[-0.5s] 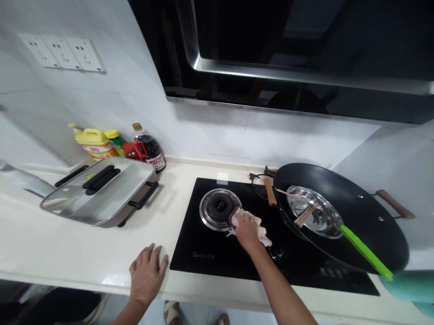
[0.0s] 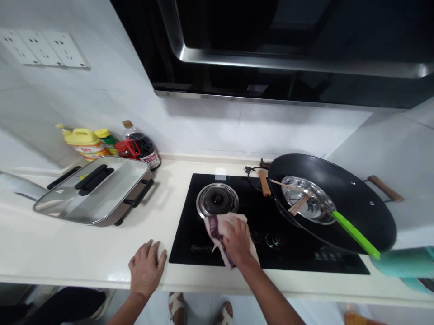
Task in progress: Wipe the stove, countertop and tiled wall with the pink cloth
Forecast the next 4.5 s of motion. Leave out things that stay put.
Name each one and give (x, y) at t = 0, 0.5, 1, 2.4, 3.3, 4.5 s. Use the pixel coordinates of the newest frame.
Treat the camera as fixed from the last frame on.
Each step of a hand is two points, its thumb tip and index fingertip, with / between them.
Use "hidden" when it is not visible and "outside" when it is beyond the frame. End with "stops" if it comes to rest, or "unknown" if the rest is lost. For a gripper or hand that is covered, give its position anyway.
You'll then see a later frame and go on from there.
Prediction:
pink cloth with purple stripe: (227, 236) (247, 270) (292, 243) (229, 268) (286, 272) (291, 282)
right hand: (226, 237)/(222, 223) (258, 283)/(247, 264) (296, 237)/(293, 226) (225, 286)/(220, 269) (285, 277)/(284, 264) (296, 305)/(284, 278)

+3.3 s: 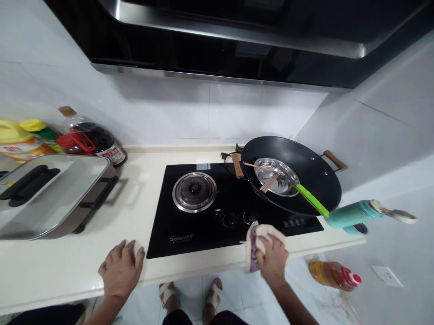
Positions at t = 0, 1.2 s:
right hand: (260, 248)/(259, 238) (270, 269)/(260, 249)

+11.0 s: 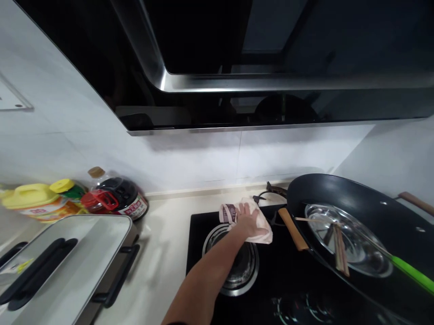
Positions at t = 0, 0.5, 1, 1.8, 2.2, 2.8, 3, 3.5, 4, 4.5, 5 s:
pink cloth with purple stripe: (250, 221) (220, 217) (192, 248) outside (242, 322) outside outside outside outside outside outside
left hand: (267, 233)/(256, 210) (232, 219)/(225, 204) (207, 249)/(202, 234) outside/(270, 311) outside/(241, 311) outside outside outside outside stops

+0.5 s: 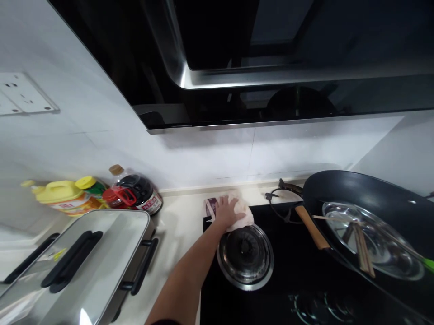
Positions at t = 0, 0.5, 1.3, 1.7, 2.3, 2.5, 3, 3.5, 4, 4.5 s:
pink cloth with purple stripe: (232, 212) (206, 242) (264, 317) (258, 313) outside outside outside outside outside outside
left hand: (244, 215)/(236, 200) (221, 243)/(215, 229) outside/(286, 305) outside/(257, 303) outside outside outside outside stops

